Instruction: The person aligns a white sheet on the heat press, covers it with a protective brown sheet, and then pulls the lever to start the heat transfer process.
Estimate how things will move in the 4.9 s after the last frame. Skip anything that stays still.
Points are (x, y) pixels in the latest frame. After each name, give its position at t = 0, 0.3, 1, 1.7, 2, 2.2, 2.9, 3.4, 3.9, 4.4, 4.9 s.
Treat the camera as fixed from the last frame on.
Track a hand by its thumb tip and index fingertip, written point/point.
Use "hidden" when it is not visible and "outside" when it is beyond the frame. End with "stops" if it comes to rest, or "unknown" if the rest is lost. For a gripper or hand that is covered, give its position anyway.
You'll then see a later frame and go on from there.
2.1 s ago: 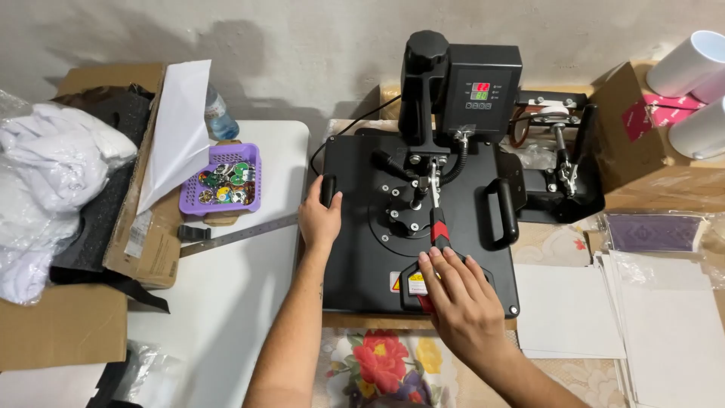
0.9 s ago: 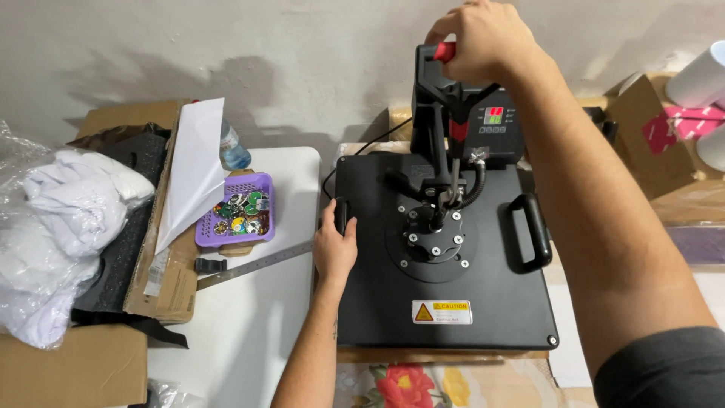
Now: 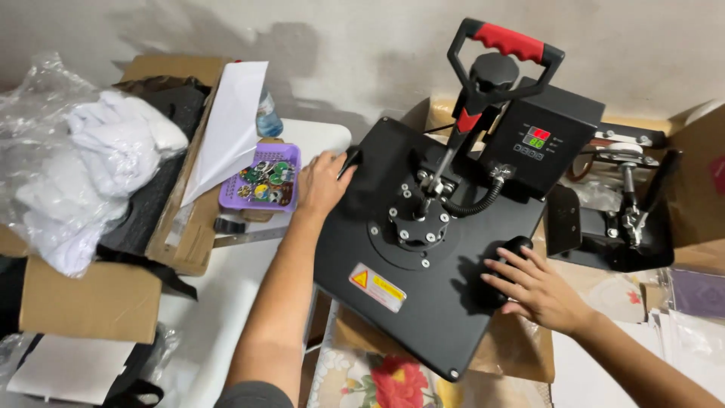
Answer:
black heat press swing head: (425, 232) (384, 214) (355, 140) stops
brown protective sheet: (487, 340) (487, 340) (487, 340) (487, 340) (470, 280) (468, 280) (481, 345) outside outside stops
tan cardboard strip: hidden hidden hidden hidden hidden hidden hidden (452, 313) (452, 313) (450, 316) (438, 396)
left hand: (353, 167)/(345, 154) (273, 236)/(278, 232) (227, 324)/(232, 322) (350, 238)/(343, 236) (351, 233)/(346, 230) (355, 230)/(349, 227) (338, 262)/(331, 259) (304, 396)/outside (347, 324)/(347, 317) (374, 315)/(389, 306) (371, 394)/(383, 383)
right hand: (503, 314)/(485, 276) (420, 296)/(417, 266) (308, 193)/(315, 168) (522, 265)/(528, 258) (541, 258)/(544, 259) (538, 255)/(540, 259) (578, 301)/(577, 306) outside (561, 366)/(561, 356) (543, 329)/(519, 322) outside/(497, 403)

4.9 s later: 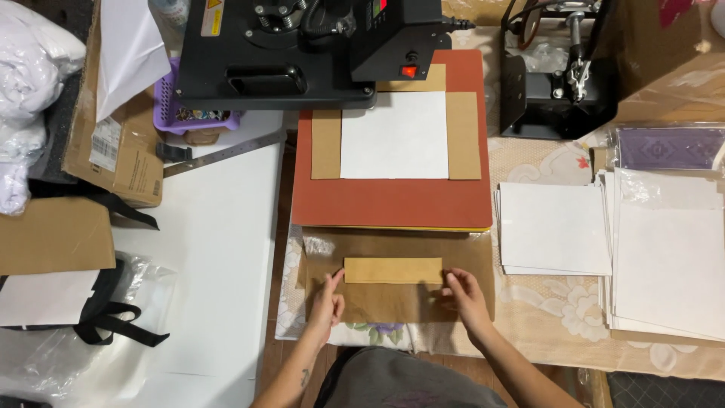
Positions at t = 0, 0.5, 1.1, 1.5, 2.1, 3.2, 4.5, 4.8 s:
white sheet: (394, 136) (394, 136) (394, 136) (394, 136) (397, 135) (391, 141) outside outside
tan cardboard strip: (326, 143) (326, 143) (323, 141) (310, 141) stops
left hand: (328, 276)/(344, 270) (338, 188)/(332, 196) (332, 180)/(327, 188) (382, 182)/(382, 187) (439, 182)/(435, 183) (424, 192)/(418, 181) outside outside
right hand: (449, 276)/(448, 270) (453, 187)/(465, 185) (458, 180)/(466, 177) (463, 177)/(471, 176) (464, 169)/(466, 171) (435, 181)/(435, 183) (240, 395)/(244, 390) outside

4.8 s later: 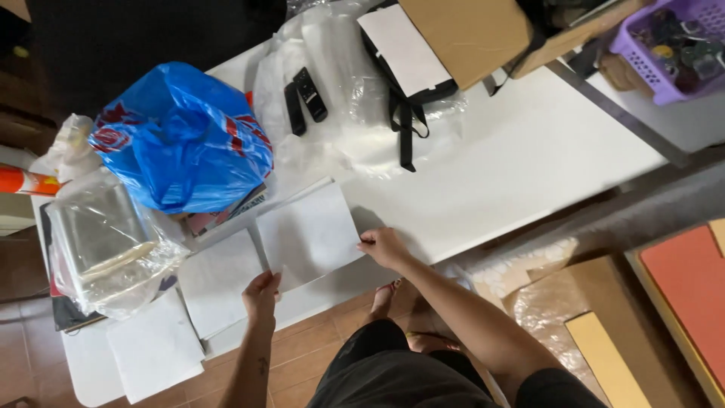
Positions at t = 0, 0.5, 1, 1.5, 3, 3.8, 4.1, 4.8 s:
left hand: (279, 274)/(272, 272) (329, 248)/(331, 235) outside outside outside outside (690, 278)/(710, 244) (710, 263)/(718, 235)
right hand: (357, 248)/(360, 241) (402, 265)/(401, 252) outside outside outside outside outside outside

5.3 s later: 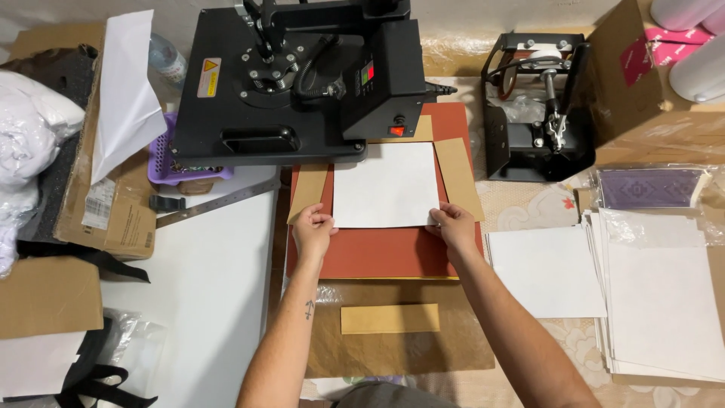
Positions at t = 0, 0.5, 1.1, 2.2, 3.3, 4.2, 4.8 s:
white sheet: (385, 185) (373, 206) stops
tan cardboard strip: (390, 318) (390, 318) (390, 318) (390, 318) (382, 318) (380, 244) (379, 243)
tan cardboard strip: (308, 189) (310, 191) (308, 193) (309, 205) stops
tan cardboard strip: (459, 178) (455, 178) (453, 181) (445, 184) stops
left hand: (331, 222)/(320, 205) (317, 218)/(296, 199) (325, 218)/(299, 198) (331, 266)/(315, 254) (341, 323)/(328, 307) (315, 249)/(313, 240) (344, 294)/(338, 272)
right hand: (433, 209)/(437, 205) (451, 218)/(470, 193) (443, 223)/(468, 198) (428, 312)/(413, 225) (434, 323)/(437, 309) (442, 246)/(452, 239) (444, 281)/(447, 266)

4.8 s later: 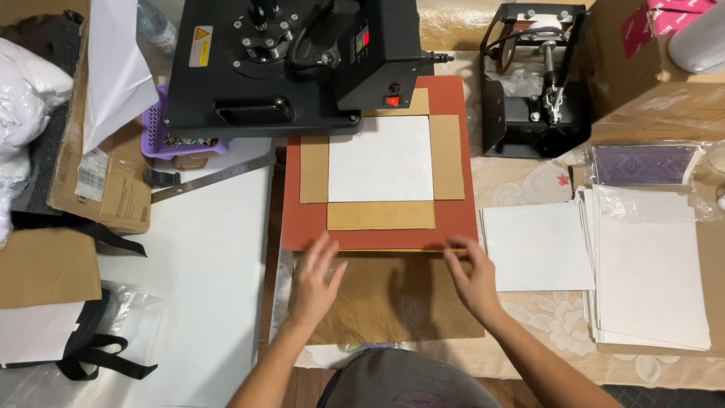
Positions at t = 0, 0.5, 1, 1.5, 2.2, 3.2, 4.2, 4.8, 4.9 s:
brown protective sheet: (391, 298) (384, 298) (394, 298) (379, 228) (378, 237) (373, 194) (373, 174) (387, 167) (387, 167)
left hand: (345, 265)/(339, 243) (300, 345)/(323, 319) (294, 315)/(305, 311) (286, 181)/(256, 152) (295, 286)/(293, 282) (274, 246)/(262, 232) (276, 223)/(268, 211) (290, 248)/(286, 248) (289, 249)/(285, 249)
right hand: (444, 251)/(447, 237) (473, 310)/(487, 292) (497, 300)/(493, 276) (514, 186)/(511, 179) (471, 182)/(475, 179) (464, 111)/(467, 111) (470, 117)/(485, 101) (223, 130)/(219, 88) (226, 131)/(222, 89)

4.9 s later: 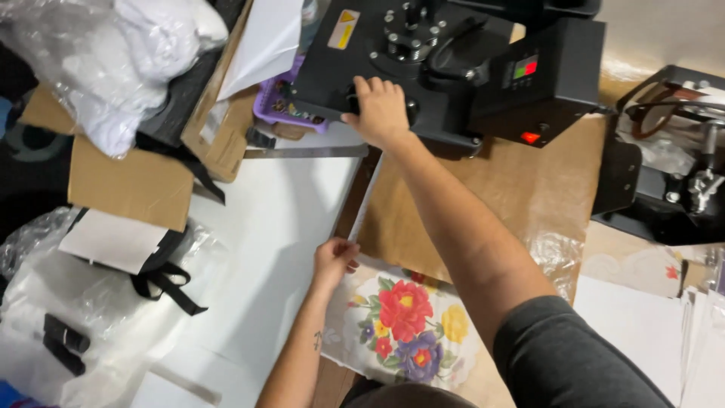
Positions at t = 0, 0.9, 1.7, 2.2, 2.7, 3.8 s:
black heat press swing head: (406, 62) (444, 142) (505, 172) (509, 169) (506, 171) (503, 176)
press lever with red grip: hidden (482, 37) (482, 37) (525, 47) (584, 60) (531, 230)
left hand: (358, 247)/(354, 245) (362, 226)/(363, 222) (423, 124)/(412, 89) (424, 126)/(416, 84) (418, 128)/(410, 89) (413, 123)/(412, 97)
right hand: (347, 120)/(358, 79) (476, 209)/(496, 199) (594, 215)/(642, 180) unknown

